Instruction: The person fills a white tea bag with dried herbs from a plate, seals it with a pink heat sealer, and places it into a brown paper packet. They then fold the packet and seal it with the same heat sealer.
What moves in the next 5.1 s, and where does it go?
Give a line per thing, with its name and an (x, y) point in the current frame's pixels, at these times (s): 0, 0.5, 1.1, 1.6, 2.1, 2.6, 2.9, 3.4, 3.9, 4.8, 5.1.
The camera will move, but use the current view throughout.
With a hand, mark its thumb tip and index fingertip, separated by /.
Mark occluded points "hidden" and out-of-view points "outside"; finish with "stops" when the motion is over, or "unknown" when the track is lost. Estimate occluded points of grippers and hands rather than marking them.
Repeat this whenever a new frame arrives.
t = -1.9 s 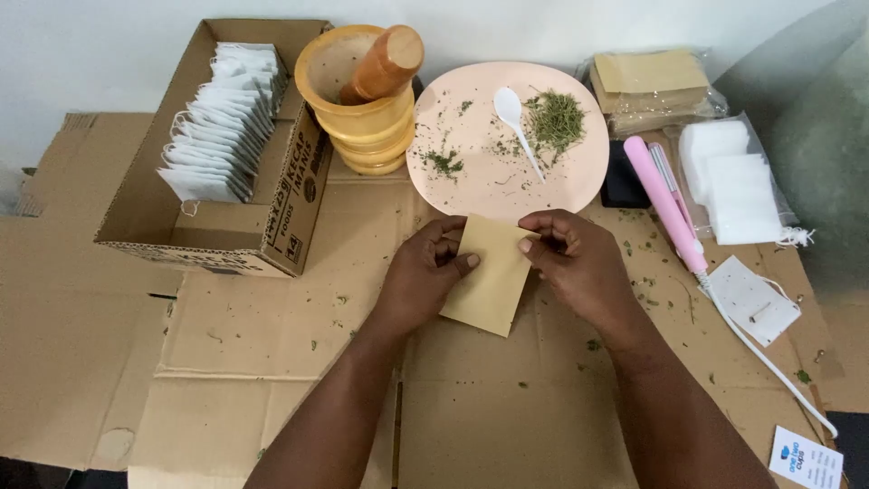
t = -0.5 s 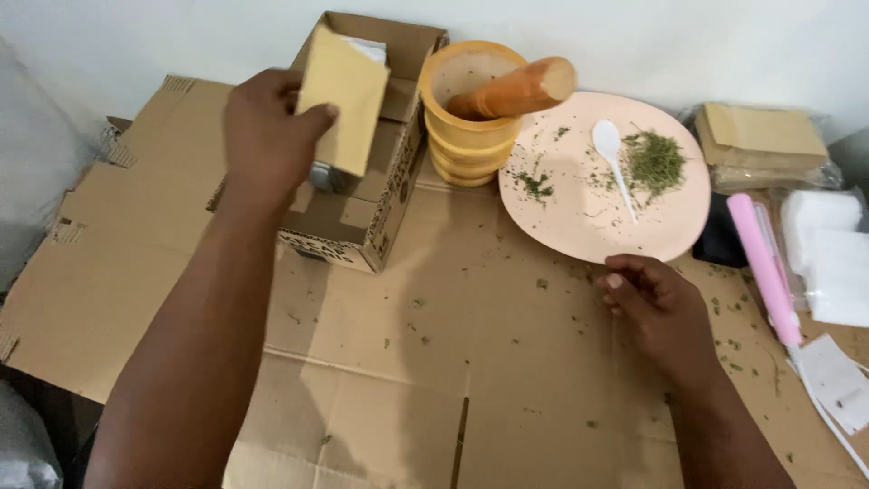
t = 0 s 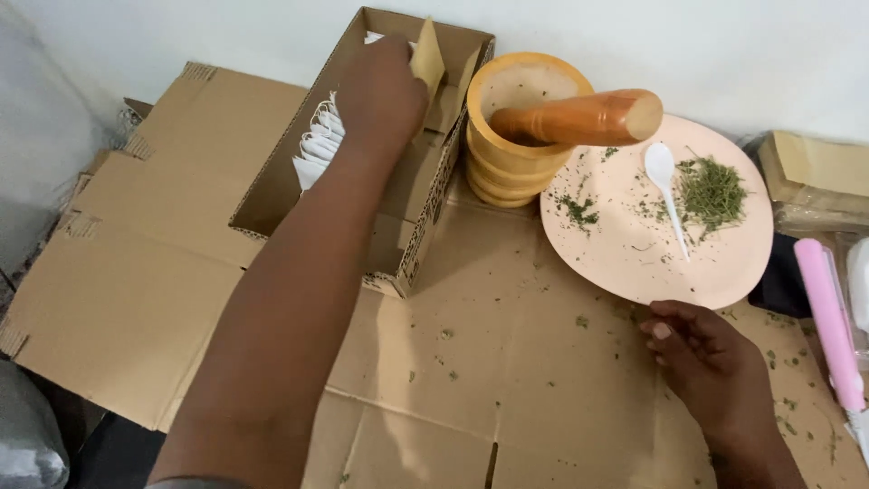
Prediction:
brown paper packet: (426, 65) (444, 76) (450, 79) (452, 80) (453, 79) (452, 79) (452, 78) (446, 95) stops
white filled tea bag: (311, 177) (311, 177) (311, 177) (311, 177) (311, 177) (311, 177) (311, 177) (311, 177) (311, 177) (331, 191) (328, 192)
left hand: (403, 82)/(406, 71) (429, 92)/(430, 105) (445, 76)/(436, 106) (450, 84)/(445, 111) (447, 79)/(435, 101) (453, 86)/(431, 105) (449, 85)/(433, 105) (412, 77)/(419, 92) (322, 123)/(315, 125) (312, 192)/(322, 177) (313, 190)/(325, 182)

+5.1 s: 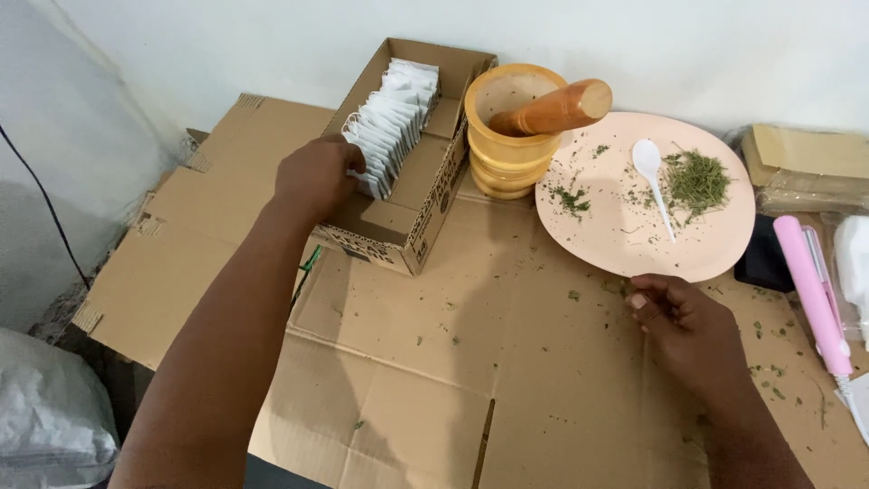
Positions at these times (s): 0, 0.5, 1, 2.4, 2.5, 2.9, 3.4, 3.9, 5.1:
white filled tea bag: (363, 183) (364, 184) (361, 174) (637, 284) (638, 282) (630, 287) (625, 288) (621, 291) (602, 281)
pink heat sealer: (813, 295) (813, 295) (813, 295) (813, 295) (813, 295) (813, 295) (813, 295) (813, 295) (831, 272)
left hand: (350, 178)/(360, 174) (339, 175)/(356, 177) (332, 158)/(345, 164) (605, 282)/(600, 241) (614, 275)/(603, 242) (604, 289)/(609, 272) (610, 285)/(615, 270) (612, 288)/(612, 276) (602, 306)/(607, 275)
right hand: (633, 300)/(630, 285) (633, 298)/(631, 285) (634, 297)/(632, 284) (652, 286)/(645, 277) (655, 287)/(651, 280) (640, 294)/(644, 290) (652, 291)/(649, 282) (647, 296)/(645, 293) (815, 299)/(862, 272)

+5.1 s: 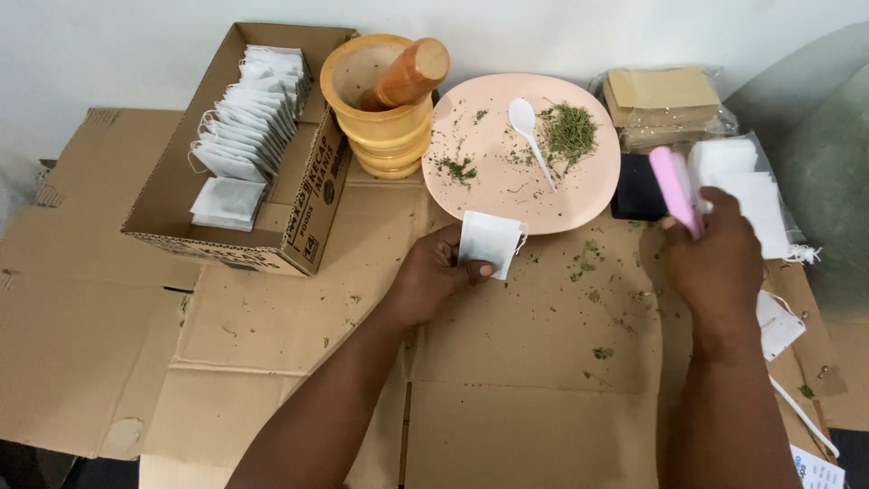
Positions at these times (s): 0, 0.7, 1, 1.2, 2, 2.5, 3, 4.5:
white filled tea bag: (489, 244) (492, 249) (498, 264) (498, 267) (500, 266) (502, 266) stops
pink heat sealer: (680, 197) (566, 245) (544, 255) (542, 257) (543, 255) (545, 254) (546, 252) (550, 248)
left hand: (493, 269)/(495, 238) (497, 269)/(493, 262) (498, 282)/(512, 247) (496, 284)/(508, 254) (501, 285)/(508, 256) (503, 286)/(511, 251) (513, 285)/(517, 250) (513, 286)/(517, 250)
right hand: (671, 223)/(703, 193) (568, 274)/(560, 227) (554, 282)/(544, 237) (545, 285)/(538, 242) (547, 279)/(541, 240) (548, 278)/(546, 239) (549, 274)/(546, 246) (554, 263)/(554, 237)

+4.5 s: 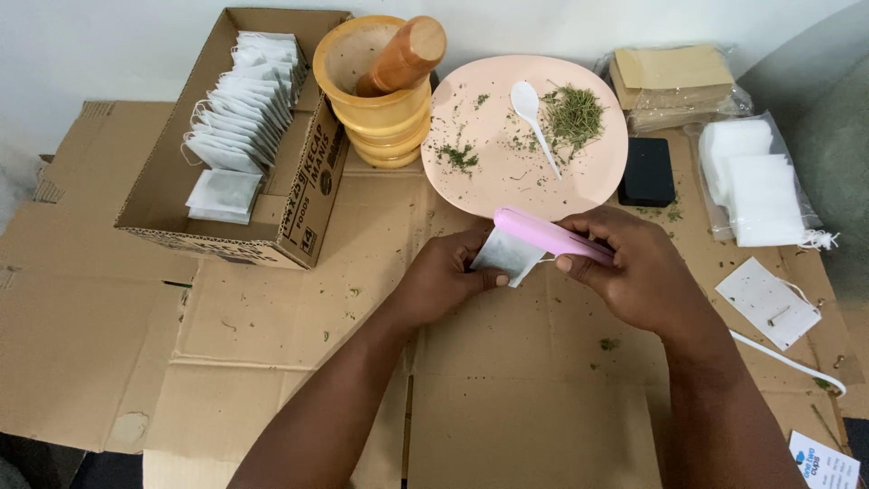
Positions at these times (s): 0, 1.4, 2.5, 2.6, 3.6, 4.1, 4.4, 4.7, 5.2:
white filled tea bag: (509, 253) (510, 253) (503, 271) (502, 274) (496, 278) (495, 278) (496, 278) (497, 279) (500, 272)
pink heat sealer: (553, 238) (554, 237) (538, 254) stops
left hand: (515, 277)/(519, 240) (514, 275)/(515, 240) (502, 239)/(510, 229) (501, 238)/(509, 231) (496, 237)/(503, 243) (495, 239)/(500, 245) (496, 237)/(501, 243) (496, 239)/(503, 242) (493, 231)/(501, 230)
right hand: (558, 253)/(557, 226) (561, 253)/(560, 228) (544, 275)/(543, 245) (547, 274)/(541, 246) (545, 281)/(539, 263) (546, 277)/(541, 267) (545, 277)/(541, 267) (544, 279)/(535, 267) (549, 276)/(536, 259)

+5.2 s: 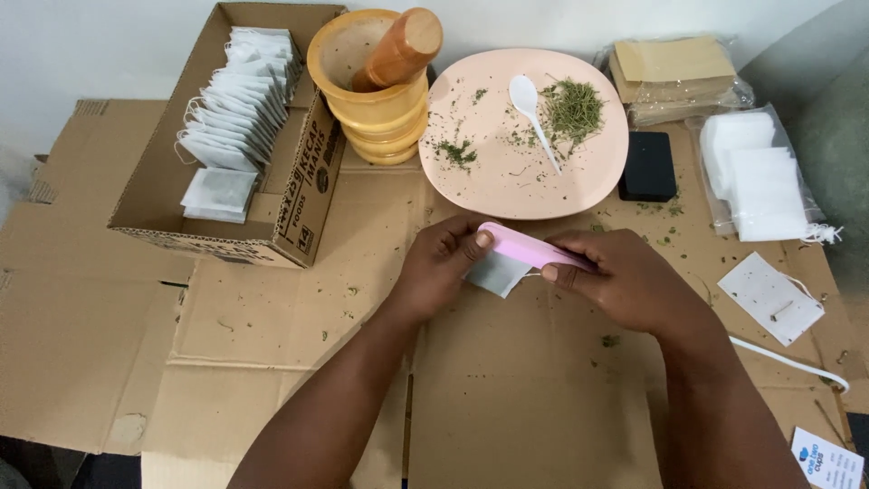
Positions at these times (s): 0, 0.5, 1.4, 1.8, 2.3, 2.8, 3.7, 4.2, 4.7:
white filled tea bag: (500, 268) (511, 258) (510, 257) (506, 248) (509, 239) (509, 239) (493, 217) (482, 214) (485, 215)
pink heat sealer: (539, 253) (547, 241) (550, 239) (554, 230) (673, 174) (676, 179) (682, 190) stops
left hand: (493, 226)/(501, 225) (510, 251)/(512, 232) (509, 267)/(512, 240) (509, 261)/(510, 234) (501, 259)/(506, 234) (502, 261)/(504, 235) (478, 240)/(470, 215) (467, 235)/(453, 196) (466, 227)/(450, 192)
right hand: (549, 271)/(537, 254) (555, 253)/(540, 236) (560, 248)/(548, 237) (561, 254)/(558, 225) (663, 196)/(680, 200) (670, 193)/(709, 176) (552, 233)/(548, 205) (557, 229)/(551, 205) (701, 117)/(699, 102)

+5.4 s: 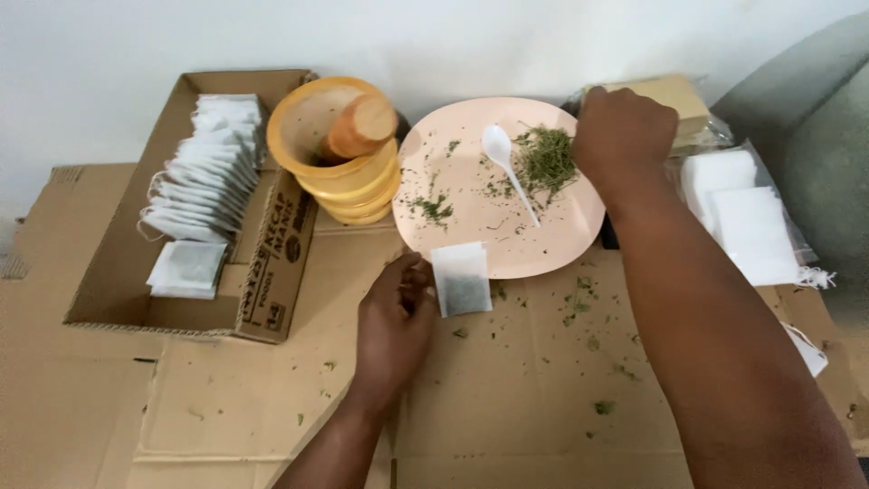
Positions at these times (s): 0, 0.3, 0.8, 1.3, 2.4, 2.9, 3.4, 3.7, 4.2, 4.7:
brown paper packet: (660, 99) (660, 99) (660, 99) (648, 98) (644, 100) (640, 99) (604, 99) (620, 126) (647, 183) (578, 173)
left hand: (426, 291)/(419, 254) (425, 288)/(419, 254) (426, 288)/(422, 255) (426, 289)/(417, 254) (427, 289)/(421, 257) (427, 291)/(421, 256) (430, 289)/(418, 259) (420, 286)/(411, 257) (463, 298)/(469, 265) (542, 160)/(526, 142)
right hand: (596, 136)/(599, 124) (602, 139)/(594, 128) (593, 133)/(589, 126) (582, 131)/(580, 123) (550, 140)/(551, 110) (551, 149)/(535, 105) (628, 102)/(636, 100) (644, 137)/(646, 141) (647, 172)/(658, 185) (620, 215)/(606, 207)

